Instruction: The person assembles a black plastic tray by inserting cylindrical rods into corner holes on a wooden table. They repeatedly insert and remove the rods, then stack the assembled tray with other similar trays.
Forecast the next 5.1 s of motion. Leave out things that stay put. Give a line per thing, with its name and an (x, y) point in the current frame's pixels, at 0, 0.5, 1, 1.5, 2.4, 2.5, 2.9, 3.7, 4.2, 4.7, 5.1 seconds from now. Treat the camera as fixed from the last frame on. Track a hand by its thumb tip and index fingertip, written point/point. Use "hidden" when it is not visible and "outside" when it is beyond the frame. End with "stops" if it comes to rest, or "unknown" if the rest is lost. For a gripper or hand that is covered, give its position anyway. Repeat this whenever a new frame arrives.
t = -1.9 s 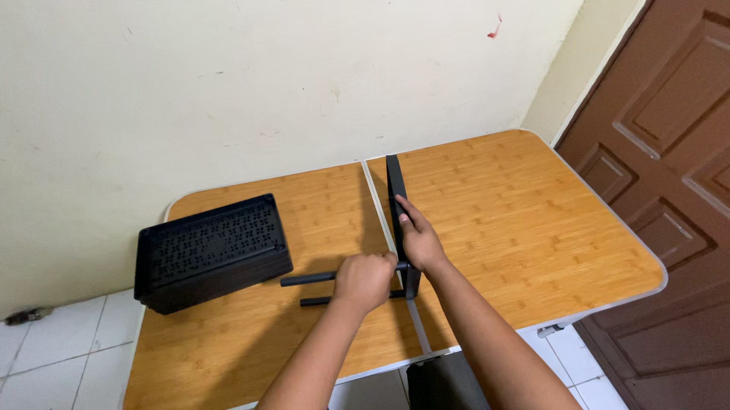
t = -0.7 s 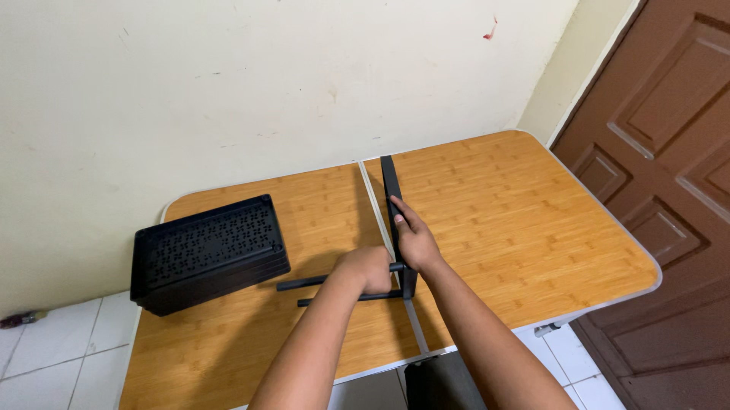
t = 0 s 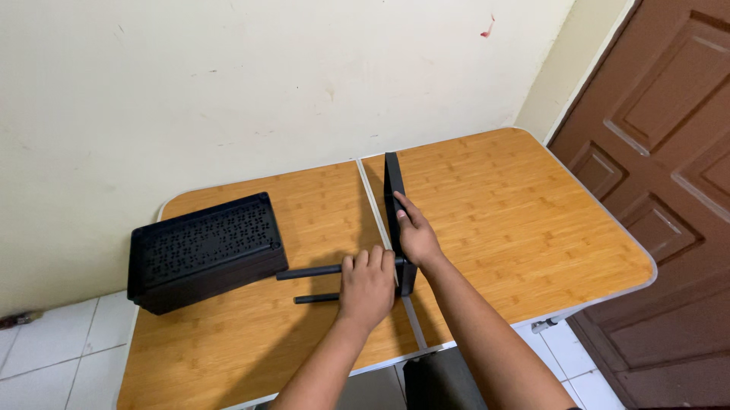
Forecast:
left hand: (386, 273)/(387, 259) (380, 273)/(383, 262) (382, 277)/(387, 272) (382, 278)/(384, 268) (377, 276)/(386, 273) (376, 276)/(387, 273) (376, 278)/(382, 275) (384, 265)/(390, 254) (375, 271)/(381, 266) (374, 278)/(384, 274) (373, 281)/(383, 275)

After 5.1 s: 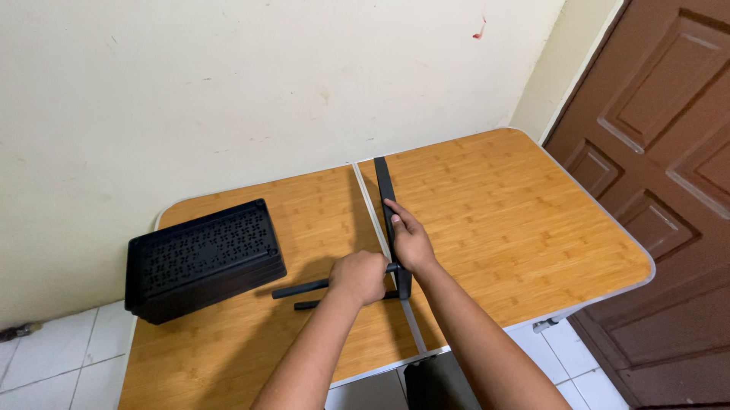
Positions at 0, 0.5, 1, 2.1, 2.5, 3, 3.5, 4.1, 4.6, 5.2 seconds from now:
left hand: (370, 285)/(380, 278) (371, 288)/(378, 283) (370, 288)/(377, 285) (372, 280)/(376, 268) (372, 278)/(376, 272) (370, 279)/(377, 278) (372, 277)/(376, 258) (375, 273)/(376, 270) (372, 279)/(380, 277) (374, 281)/(376, 278)

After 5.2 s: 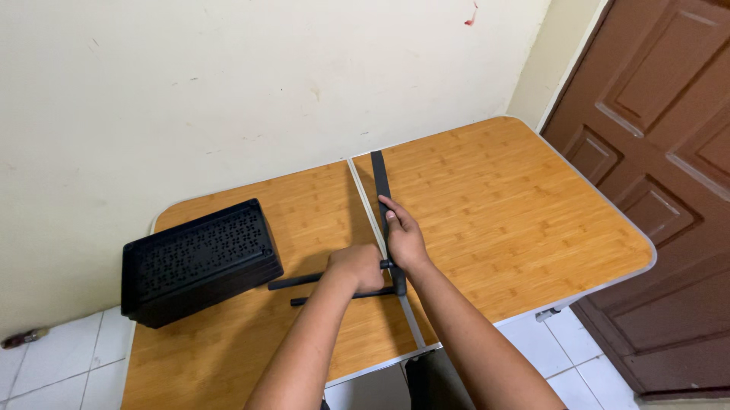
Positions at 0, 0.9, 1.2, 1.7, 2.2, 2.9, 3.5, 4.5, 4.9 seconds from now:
black cylindrical rod: (326, 276) (333, 272) (330, 279) (331, 275) (328, 273) (330, 282) (329, 277) (324, 292) (322, 301)
left hand: (370, 279)/(373, 276) (378, 277)/(383, 265) (375, 280)/(383, 275) (377, 282)/(380, 276) (367, 294)/(364, 266) (365, 283)/(372, 277) (384, 274)/(379, 265) (386, 272)/(383, 273) (384, 274)/(384, 279)

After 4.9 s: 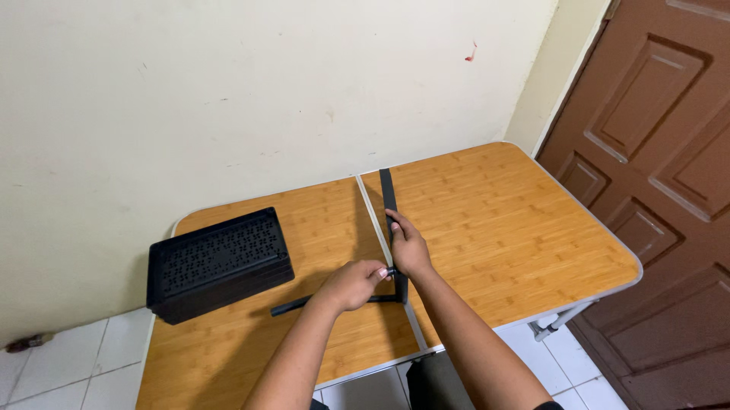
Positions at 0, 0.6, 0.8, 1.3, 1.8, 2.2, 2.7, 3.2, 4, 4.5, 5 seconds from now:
black cylindrical rod: (331, 293) (320, 273) (317, 274) (311, 273) (304, 269) (264, 281) (205, 295) (188, 286) (201, 268) stops
left hand: (386, 270)/(386, 276) (366, 275)/(368, 265) (356, 268)/(358, 257) (347, 267)/(340, 257) (303, 272)/(298, 266) (255, 287)/(253, 279) (169, 312)/(168, 303) (138, 314)/(136, 305) (160, 292)/(165, 275) stops
right hand: (394, 223)/(387, 210) (392, 225)/(386, 214) (379, 236)/(377, 232) (358, 260)/(364, 254) (363, 251)/(364, 242) (330, 259)/(331, 249) (274, 266)/(266, 262) (259, 265)/(255, 264) (249, 251)/(245, 244) (253, 253)/(250, 243) (256, 255)/(253, 243)

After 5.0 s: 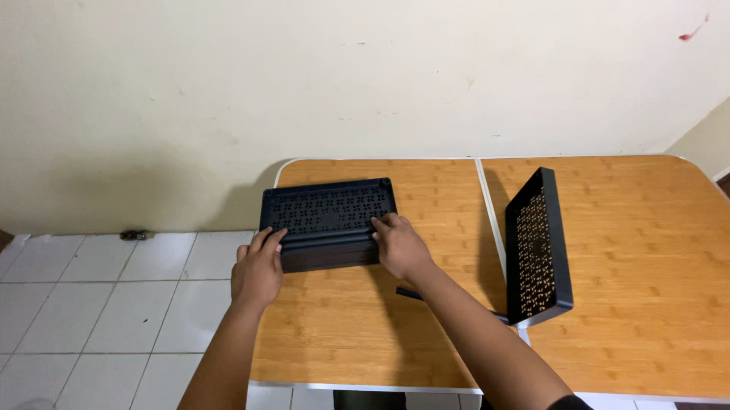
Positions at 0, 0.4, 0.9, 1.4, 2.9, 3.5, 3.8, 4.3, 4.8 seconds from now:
black perforated plastic tray: (536, 248) (536, 248) (536, 248) (536, 248) (535, 245) (529, 255) (517, 251) stops
black cylindrical rod: (327, 238) (342, 252) stops
black cylindrical rod: (452, 305) (452, 305) (452, 305) (452, 305) (445, 258) (446, 247) (439, 255) (435, 258) (435, 260)
left hand: (278, 249)/(283, 232) (287, 250)/(285, 231) (393, 263)/(395, 249) (478, 314)/(487, 298) (531, 291)/(552, 276) (530, 285)/(562, 259) (529, 280)/(528, 268) (519, 277)/(521, 272) (515, 282)/(519, 277)
right hand: (377, 234)/(374, 219) (405, 237)/(402, 216) (520, 223)/(525, 200) (591, 270)/(592, 249) (577, 243)/(600, 224) (556, 187)/(557, 160) (557, 194)/(547, 169) (564, 197)/(551, 172) (564, 197)/(553, 172)

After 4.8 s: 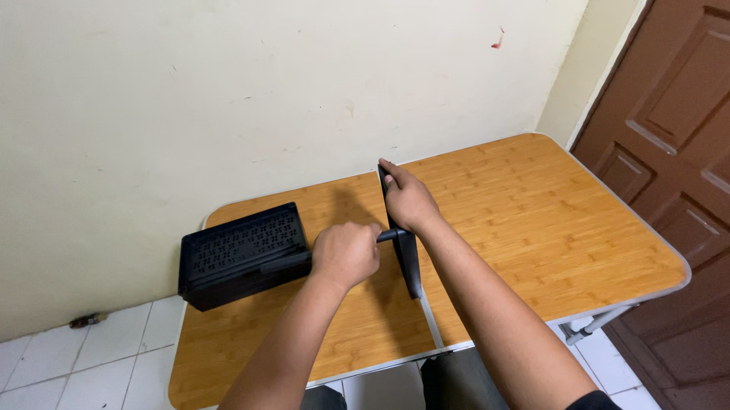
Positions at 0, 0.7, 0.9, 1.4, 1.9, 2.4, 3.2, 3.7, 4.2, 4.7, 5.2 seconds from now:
left hand: (367, 248)/(373, 244) (366, 252)/(375, 248) (367, 251)/(373, 250) (365, 256)/(366, 261) (364, 260)/(373, 227) (372, 256)/(368, 244) (371, 266)/(371, 262) (368, 268)/(365, 266) (372, 254)/(364, 227) (371, 254)/(368, 242) (359, 261)/(360, 258)

